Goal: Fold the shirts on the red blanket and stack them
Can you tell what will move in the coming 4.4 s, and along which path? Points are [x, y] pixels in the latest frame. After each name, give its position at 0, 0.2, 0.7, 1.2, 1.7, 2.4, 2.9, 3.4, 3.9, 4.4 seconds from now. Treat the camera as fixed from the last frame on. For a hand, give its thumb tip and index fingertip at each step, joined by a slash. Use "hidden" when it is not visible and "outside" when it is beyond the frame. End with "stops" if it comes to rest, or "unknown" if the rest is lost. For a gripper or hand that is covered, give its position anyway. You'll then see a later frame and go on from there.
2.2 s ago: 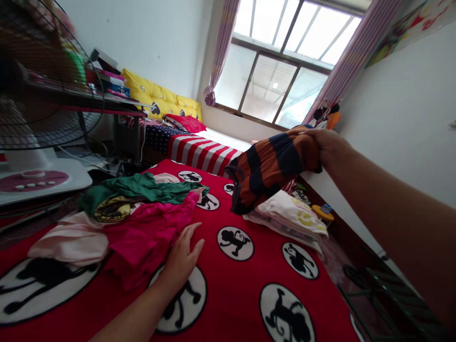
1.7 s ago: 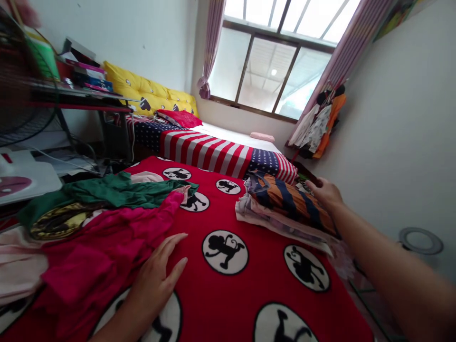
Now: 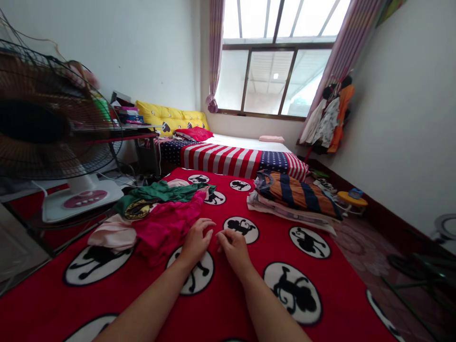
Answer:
magenta T-shirt: [167, 225] [167, 225] [167, 225] [177, 211] [189, 237] [231, 261] [210, 246] [246, 268] [243, 249] [244, 233]
left hand: [210, 229]/[217, 225] [210, 230]/[217, 226] [211, 230]/[218, 228] [191, 223]/[186, 212] [204, 211]/[206, 209] [202, 215]/[207, 209] [170, 192]/[173, 182] [200, 253]/[208, 238] [197, 200]/[197, 193] [228, 230]/[229, 225]
right hand: [218, 233]/[216, 240] [219, 233]/[216, 240] [218, 233]/[217, 240] [219, 234]/[218, 235] [225, 221]/[219, 219] [257, 207]/[262, 200] [304, 194]/[313, 191] [275, 209]/[275, 199] [249, 219]/[250, 220] [263, 204]/[268, 202]

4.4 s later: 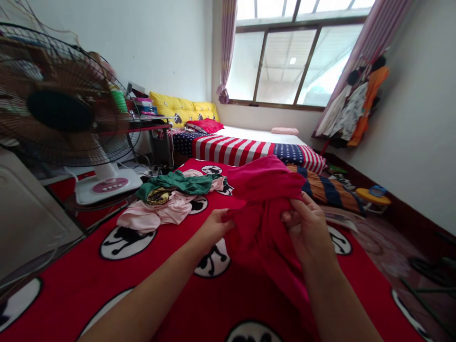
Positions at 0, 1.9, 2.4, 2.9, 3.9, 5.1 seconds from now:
magenta T-shirt: [267, 223] [293, 213] [281, 215] [270, 217] [249, 222] [226, 273]
left hand: [249, 220]/[247, 215] [196, 192]/[200, 187] [187, 184]/[191, 179] unknown

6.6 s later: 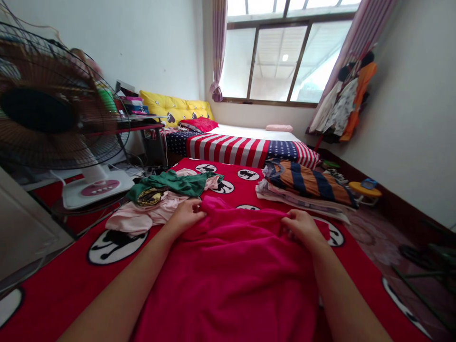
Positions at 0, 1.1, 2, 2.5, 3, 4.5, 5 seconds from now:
magenta T-shirt: [232, 271] [234, 271] [222, 301] [229, 298] [240, 291] [251, 273] [254, 275]
left hand: [206, 213]/[204, 209] [220, 227]/[220, 212] [163, 294]/[139, 302] [133, 300]/[109, 297] [150, 281]/[148, 276] [236, 234]/[233, 209] [232, 242]/[231, 221]
right hand: [282, 220]/[281, 220] [259, 224]/[263, 212] outside outside [347, 329]/[335, 309] [326, 240]/[333, 234] [349, 245]/[349, 246]

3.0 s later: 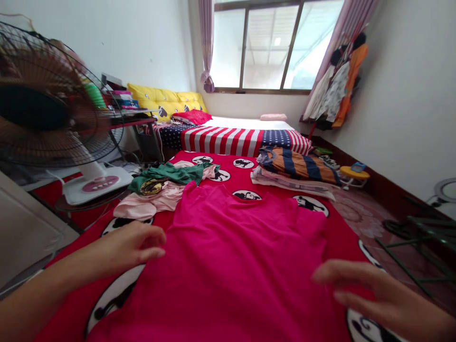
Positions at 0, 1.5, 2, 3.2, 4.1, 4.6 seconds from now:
magenta T-shirt: [239, 258] [249, 247] [251, 249] [241, 245] [244, 237] [244, 237]
left hand: [162, 252]/[159, 250] [233, 214]/[230, 194] [231, 222]/[229, 204] [217, 201]/[216, 194] [243, 195]/[240, 187] unknown
right hand: [324, 274]/[316, 263] [313, 214]/[320, 210] [333, 217]/[334, 218] unknown

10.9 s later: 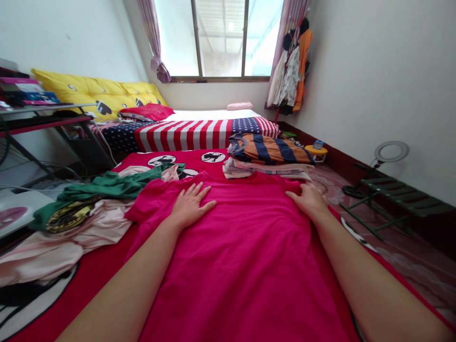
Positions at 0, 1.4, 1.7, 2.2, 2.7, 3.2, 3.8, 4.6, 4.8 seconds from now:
magenta T-shirt: hidden [232, 250] [232, 250] [232, 250] [232, 250] [232, 250] [232, 250] [230, 266] [231, 282]

